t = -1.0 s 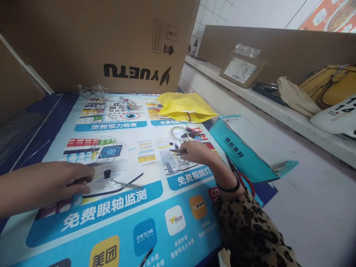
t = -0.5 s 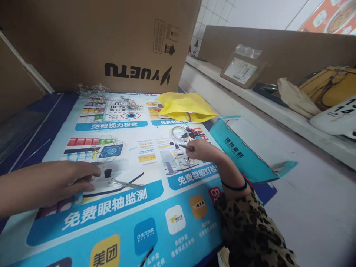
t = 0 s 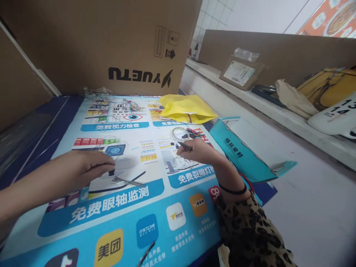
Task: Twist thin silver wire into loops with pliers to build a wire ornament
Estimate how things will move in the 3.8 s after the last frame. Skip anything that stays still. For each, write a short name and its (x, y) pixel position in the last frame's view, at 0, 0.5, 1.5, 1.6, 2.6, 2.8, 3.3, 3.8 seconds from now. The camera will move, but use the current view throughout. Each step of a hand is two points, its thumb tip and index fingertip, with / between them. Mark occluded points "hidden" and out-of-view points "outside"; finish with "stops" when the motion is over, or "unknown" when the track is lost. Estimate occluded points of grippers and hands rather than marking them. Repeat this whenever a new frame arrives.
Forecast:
small dark pliers: (186, 147) (155, 153) (154, 151) (154, 150) (149, 145) (149, 143) (146, 139) (144, 145)
silver wire piece with white bead: hidden (139, 162) (132, 158) (132, 158) (131, 154) (131, 154) (127, 151) (124, 153)
right hand: (183, 154)/(179, 155) (144, 160)/(142, 160) (136, 156)/(138, 157) (135, 156)/(137, 158) (135, 150)/(135, 152) (135, 150)/(135, 151) (130, 146)/(131, 149) (128, 153)/(128, 155)

